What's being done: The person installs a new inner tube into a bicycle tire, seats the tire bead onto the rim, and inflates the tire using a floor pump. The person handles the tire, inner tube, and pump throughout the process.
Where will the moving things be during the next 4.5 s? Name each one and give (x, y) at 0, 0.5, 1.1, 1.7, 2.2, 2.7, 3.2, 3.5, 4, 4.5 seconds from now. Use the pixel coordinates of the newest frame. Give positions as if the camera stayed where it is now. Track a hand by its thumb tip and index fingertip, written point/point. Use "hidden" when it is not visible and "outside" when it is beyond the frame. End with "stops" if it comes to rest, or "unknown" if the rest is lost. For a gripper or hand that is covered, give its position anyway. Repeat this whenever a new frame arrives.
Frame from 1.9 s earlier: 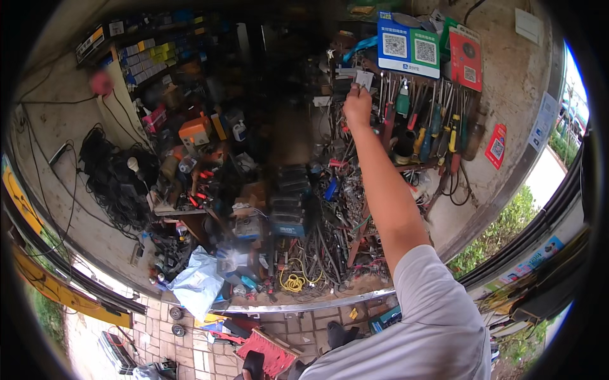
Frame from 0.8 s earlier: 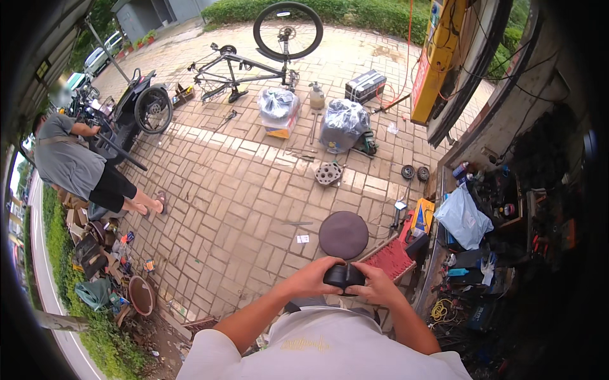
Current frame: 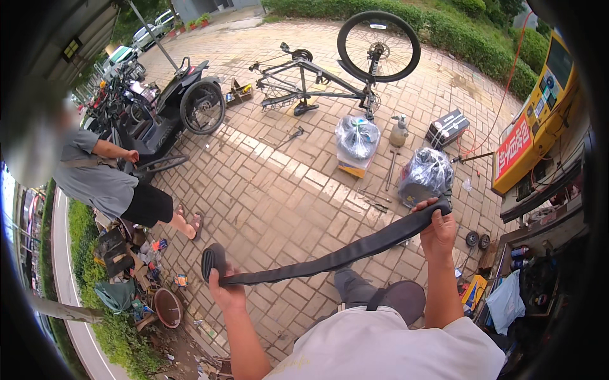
black rubber inner tube: (333, 259) (279, 142) (250, 102) (205, 59) (189, 60) (196, 63) (189, 65) (186, 68) (197, 56) (197, 83)
left hand: (211, 271)/(215, 260) (172, 199)/(179, 198) (192, 127)/(195, 128) (186, 118)/(187, 123) (184, 90)/(188, 87) (182, 83)/(183, 86) (165, 71)/(162, 75) (165, 65)/(162, 70) (183, 46)/(187, 47) (186, 102)/(182, 103)
right hand: (438, 209)/(431, 200) (412, 76)/(404, 76) (254, 81)/(250, 72) (208, 42)/(214, 40) (190, 31)/(198, 30) (211, 38)/(208, 41) (216, 58)/(219, 59) (217, 69)/(220, 70) (190, 82)/(199, 74) (199, 72)/(198, 75)

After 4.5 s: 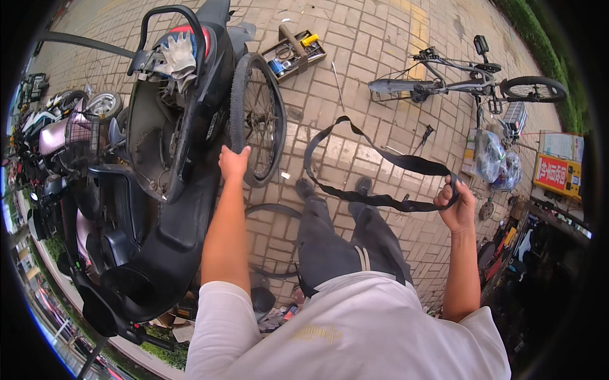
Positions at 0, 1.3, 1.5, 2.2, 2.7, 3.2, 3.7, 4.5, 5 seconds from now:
black rubber inner tube: (395, 163) (331, 132) (321, 136) (304, 127) (303, 129) (304, 127) (307, 128) (307, 138) (301, 131)
bicycle wheel with knobby tire: (259, 119) (249, 127) stops
left hand: (250, 147)/(224, 145) (346, 152)/(343, 157) (331, 151)/(331, 157) (280, 133)/(277, 136) (283, 134)/(279, 137) (284, 134)/(278, 137) (287, 135)/(281, 137) (324, 152)/(312, 144) (301, 146)/(293, 135)
right hand: (460, 183)/(450, 184) (349, 150)/(345, 153) (332, 146)/(335, 156) (283, 132)/(282, 133) (288, 126)/(286, 135) (289, 130)/(287, 136) (293, 131)/(291, 137) (340, 128)/(345, 130) (299, 137)/(299, 141)

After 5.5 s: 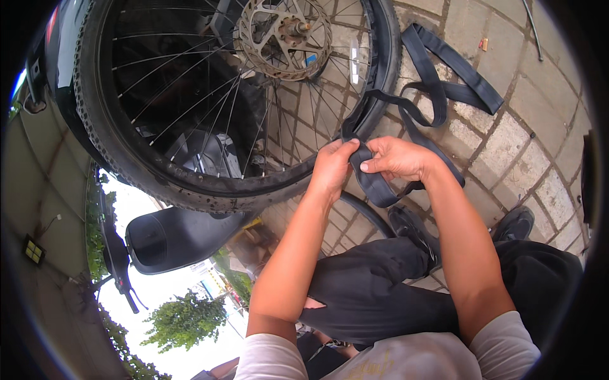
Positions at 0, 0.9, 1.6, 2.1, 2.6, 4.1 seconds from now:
black rubber inner tube: (414, 109) (427, 135) (405, 133) (371, 185) (252, 260) (276, 245)
bicycle wheel with knobby tire: (247, 66) (247, 54) (241, 98) (252, 71) (265, 27) (297, 44)
left hand: (355, 139)/(361, 143) (99, 112)/(78, 121) (116, 222)/(110, 208) (156, 205)/(118, 182) (95, 180)/(91, 125) (111, 296)/(113, 157)
right hand: (360, 164)/(364, 164) (305, 192)/(285, 182) (318, 186)/(303, 175) (287, 240)/(258, 224) (225, 246)/(196, 217) (89, 174)/(133, 69)

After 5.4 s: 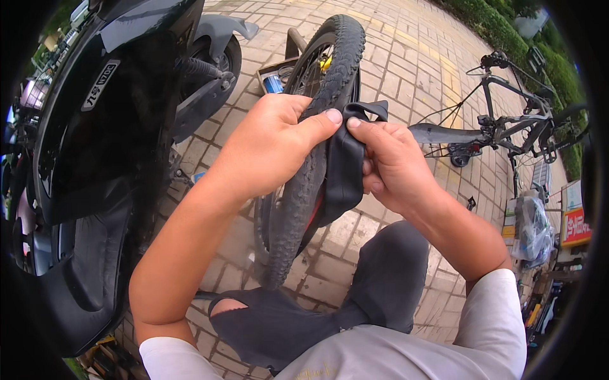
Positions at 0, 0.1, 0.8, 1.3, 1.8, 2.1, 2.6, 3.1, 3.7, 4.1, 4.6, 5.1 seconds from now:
black rubber inner tube: (344, 166) (344, 168) (356, 178) (339, 175) (269, 175) (281, 187) (246, 208) (224, 125) (205, 135) (212, 135) (234, 122) (268, 225)
bicycle wheel with knobby tire: (309, 152) (312, 153) (326, 162) (311, 165) (249, 154) (248, 148) (235, 168) (225, 147) (216, 143) (224, 137) (215, 140) (225, 148)
left hand: (335, 119)/(338, 134) (336, 119)/(339, 134) (347, 140)/(348, 149) (321, 134)/(322, 145) (251, 123)/(245, 118) (249, 105)/(258, 106) (205, 130)/(211, 125) (163, 154)/(136, 129) (140, 175)/(123, 156) (153, 173)/(141, 159) (137, 155)/(116, 142) (167, 206)/(124, 194)
right hand: (352, 119)/(353, 148) (353, 118)/(354, 147) (354, 166)/(381, 124) (365, 157)/(345, 148) (292, 144)/(284, 129) (292, 149)/(289, 135) (249, 175)/(249, 169) (212, 178)/(205, 144) (169, 180)/(166, 175) (156, 172)/(153, 170) (244, 119)/(231, 122) (222, 85)/(209, 91)

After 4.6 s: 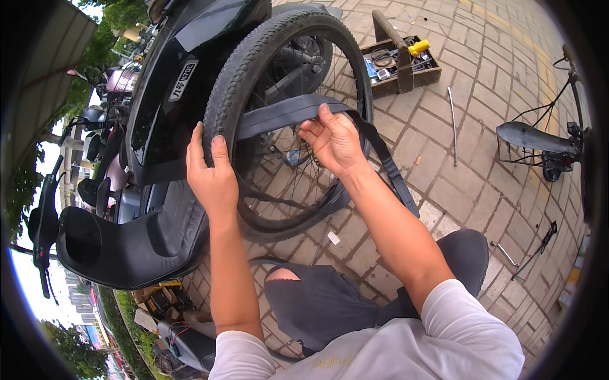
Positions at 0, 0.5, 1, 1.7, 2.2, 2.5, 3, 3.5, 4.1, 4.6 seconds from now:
black rubber inner tube: (309, 108) (332, 208) (334, 136) (341, 143) (327, 136) (319, 161) (307, 144) (304, 144) (330, 121) (352, 128)
bicycle wheel with knobby tire: (290, 125) (299, 132) (297, 141) (295, 145) (299, 143) (299, 137) (299, 140) (309, 140) (316, 140) (309, 140)
left hand: (216, 137)/(200, 126) (241, 179)/(205, 167) (211, 189)/(188, 153) (202, 195)/(193, 161) (206, 188)/(200, 155) (203, 189)/(200, 157) (213, 184)/(206, 159) (216, 193)/(200, 145) (225, 187)/(195, 133) (222, 186)/(196, 137)
right hand: (318, 106)/(307, 108) (292, 76)/(282, 82) (240, 143)/(236, 135) (227, 138)/(233, 124) (251, 146)/(252, 128) (242, 161)/(247, 142) (236, 173)/(226, 165) (239, 135)/(231, 153) (262, 123)/(245, 135) (297, 122)/(301, 117)

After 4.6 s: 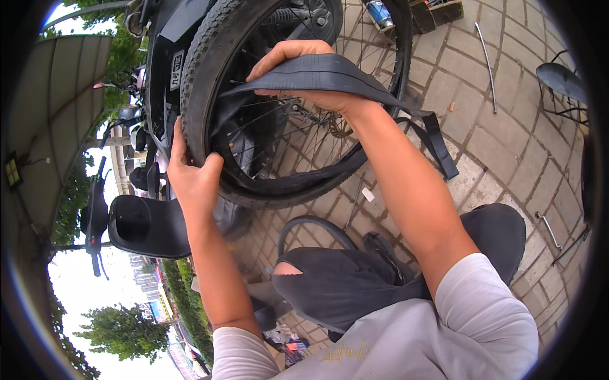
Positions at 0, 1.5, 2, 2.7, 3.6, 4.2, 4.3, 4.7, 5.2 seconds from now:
black rubber inner tube: (324, 74) (384, 78) (384, 70) (353, 82) (329, 63) (306, 40) (344, 33) (355, 45) (338, 44)
bicycle wheel with knobby tire: (297, 95) (305, 86) (306, 91) (300, 86) (298, 99) (295, 103) (295, 101) (297, 106) (318, 98)
left hand: (211, 154)/(186, 117) (203, 128)/(198, 91) (220, 104)/(193, 75) (222, 148)/(179, 123) (221, 141)/(185, 117) (215, 147)/(186, 125) (213, 151)/(182, 128) (207, 171)/(175, 149) (213, 169)/(179, 154)
right hand: (256, 83)/(262, 75) (230, 171)/(232, 168) (245, 160)/(240, 156) (323, 57)/(301, 70) (266, 58)/(232, 62) (319, 32)/(314, 37) (314, 28)/(308, 31) (310, 30)/(292, 29) (273, 68)/(235, 54)

